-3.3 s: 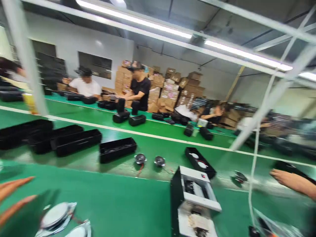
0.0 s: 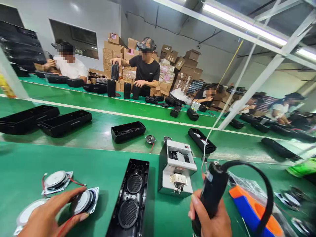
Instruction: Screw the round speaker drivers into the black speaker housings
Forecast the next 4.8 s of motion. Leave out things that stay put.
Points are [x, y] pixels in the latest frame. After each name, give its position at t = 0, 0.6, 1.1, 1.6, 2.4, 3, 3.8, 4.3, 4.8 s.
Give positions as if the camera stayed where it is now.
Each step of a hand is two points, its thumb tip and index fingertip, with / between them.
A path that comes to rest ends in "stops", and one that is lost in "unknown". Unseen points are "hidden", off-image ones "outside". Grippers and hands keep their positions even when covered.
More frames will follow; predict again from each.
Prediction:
black electric screwdriver: hidden [220, 171] [205, 160] [175, 150] [170, 150] [169, 150] [161, 151] [213, 172] [216, 170]
black speaker housing: [131, 199] [133, 204] [135, 202] [139, 198] [139, 199] [138, 199] [139, 197] [137, 199] [140, 207]
round silver speaker driver: [84, 202] [131, 188] [137, 188] [139, 187] [139, 187] [138, 187] [139, 186] [137, 188] [141, 191]
left hand: [77, 204]/[81, 191] [126, 196]/[136, 181] [128, 195]/[139, 184] [129, 191]/[141, 177] [129, 191]/[141, 176] [133, 190]/[141, 175] [132, 188]/[142, 175] [132, 191]/[140, 179] [135, 196]/[145, 185]

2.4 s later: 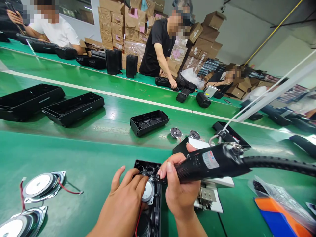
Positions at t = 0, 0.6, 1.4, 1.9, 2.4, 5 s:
black electric screwdriver: [205, 165] [202, 163] [184, 158] hidden outside hidden
black speaker housing: [148, 204] [146, 206] [147, 205] [146, 210] [150, 223] outside
round silver speaker driver: [147, 190] [146, 190] [148, 189] [147, 193] [151, 199] [148, 200]
round silver speaker driver: [21, 225] [21, 225] [21, 225] [21, 225] [21, 225] [23, 234]
left hand: [136, 198]/[151, 179] [141, 196]/[150, 179] [139, 194]/[150, 177] [140, 199]/[149, 182] [143, 206]/[155, 191] [25, 236]/[27, 209]
right hand: [169, 161]/[184, 147] [167, 162]/[180, 151] [157, 163]/[169, 152] [253, 208]/outside [237, 204]/[270, 196] unknown

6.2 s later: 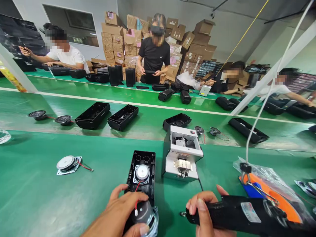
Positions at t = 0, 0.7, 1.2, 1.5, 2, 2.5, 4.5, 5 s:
black electric screwdriver: [239, 215] [241, 214] [238, 214] [239, 215] [268, 199] [238, 164] hidden [274, 171]
round silver speaker driver: [144, 219] [138, 205] [140, 204] [140, 203] [139, 203] [140, 203] hidden hidden
left hand: [142, 226]/[148, 202] [128, 217]/[138, 206] [128, 217]/[147, 198] [128, 215]/[147, 196] [129, 212]/[146, 196] [129, 210]/[147, 194] unknown
right hand: [201, 195]/[217, 186] [201, 194]/[217, 187] [199, 194]/[212, 189] [198, 194]/[216, 186] [217, 175]/[250, 165] [193, 158]/[208, 152] unknown

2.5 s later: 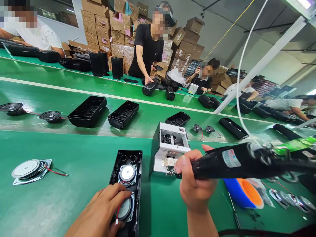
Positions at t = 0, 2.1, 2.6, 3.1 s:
black electric screwdriver: [225, 163] hidden [258, 170] [214, 165]

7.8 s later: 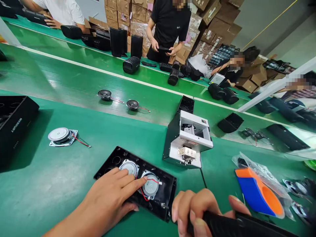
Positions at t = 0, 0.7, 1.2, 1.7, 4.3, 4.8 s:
black electric screwdriver: hidden hidden hidden outside [295, 186] [255, 220]
black speaker housing: [138, 182] [138, 181] [140, 180] [129, 179] [146, 180] [149, 183]
round silver speaker driver: [128, 170] [128, 170] [128, 175] [116, 189] [143, 193] [146, 195]
round silver speaker driver: [151, 185] [150, 185] [148, 183] [139, 169] [148, 163] [149, 164]
left hand: [130, 202]/[145, 182] [131, 207]/[145, 177] [136, 158]/[147, 155] [110, 164]/[127, 151] [139, 180]/[142, 160] [140, 185]/[143, 161]

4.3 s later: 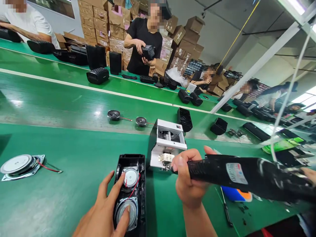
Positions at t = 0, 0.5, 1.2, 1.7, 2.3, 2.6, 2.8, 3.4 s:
black electric screwdriver: [232, 172] [201, 208] [193, 193] [179, 195] [247, 185] [228, 164] [216, 162] [205, 213]
round silver speaker driver: [126, 212] [129, 214] [128, 214] [128, 213] [127, 213] [129, 203] [129, 206] [131, 206]
left hand: [121, 199]/[124, 176] [123, 204]/[126, 176] [123, 207]/[126, 175] [125, 204]/[126, 175] [120, 197]/[122, 173] [124, 191]/[123, 168] [124, 192]/[124, 168] [119, 195]/[125, 168]
right hand: [182, 156]/[207, 146] [177, 191]/[181, 197] [152, 186]/[169, 168] [140, 193]/[148, 181] [188, 162]/[223, 153] [179, 154]/[200, 145] [179, 161]/[200, 149] [163, 208]/[188, 184]

